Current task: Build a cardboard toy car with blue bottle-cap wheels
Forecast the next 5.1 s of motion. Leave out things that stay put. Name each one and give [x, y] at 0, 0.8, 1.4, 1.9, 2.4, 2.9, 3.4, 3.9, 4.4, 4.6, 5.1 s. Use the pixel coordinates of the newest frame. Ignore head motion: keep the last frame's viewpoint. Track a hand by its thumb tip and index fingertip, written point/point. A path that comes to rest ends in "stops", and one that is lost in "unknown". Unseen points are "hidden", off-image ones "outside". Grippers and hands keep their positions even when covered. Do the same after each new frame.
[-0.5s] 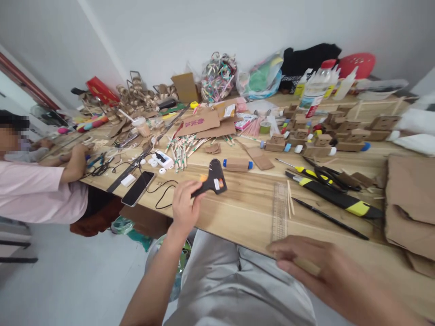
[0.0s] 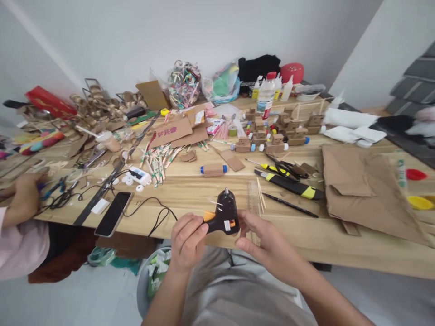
black hot glue gun: [224, 216] [228, 171] [231, 169] [214, 165] [186, 149] [183, 151] [185, 154] [189, 154] [190, 151] stops
long translucent glue stick: hidden hidden hidden hidden hidden hidden hidden hidden [231, 118] [228, 139] [232, 142]
left hand: [202, 227]/[207, 227] [215, 186]/[223, 175] [213, 184]/[224, 174] [208, 175]/[209, 175] [186, 157]/[189, 163] [182, 151]/[187, 156] [184, 154]/[192, 159] [187, 152]/[194, 159] [189, 150]/[196, 157] [187, 151]/[197, 160] [189, 151]/[199, 161]
right hand: [226, 234]/[223, 225] [231, 167]/[227, 165] [239, 167]/[231, 179] unknown

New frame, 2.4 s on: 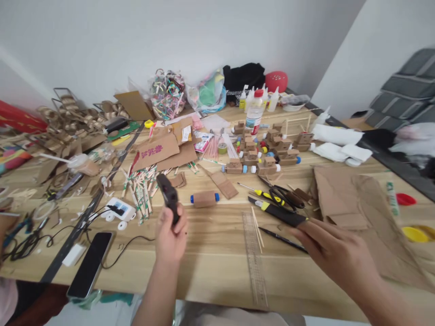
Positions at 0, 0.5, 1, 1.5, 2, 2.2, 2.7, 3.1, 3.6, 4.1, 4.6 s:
black hot glue gun: [169, 195] [168, 188] [170, 190] [174, 190] [175, 186] [174, 186] [174, 187] [176, 189] [183, 193] stops
long translucent glue stick: hidden hidden hidden hidden [219, 188] [217, 208] [223, 195] [227, 197] [228, 201] [226, 205] [223, 209]
left hand: [170, 208]/[175, 207] [166, 189]/[173, 191] [169, 191]/[179, 194] [173, 187]/[181, 193] [175, 185]/[183, 190] [171, 193]/[185, 195] [174, 195]/[187, 197] [177, 198]/[189, 203] [180, 202]/[191, 206] stops
right hand: [289, 224]/[299, 242] [305, 200]/[303, 203] unknown

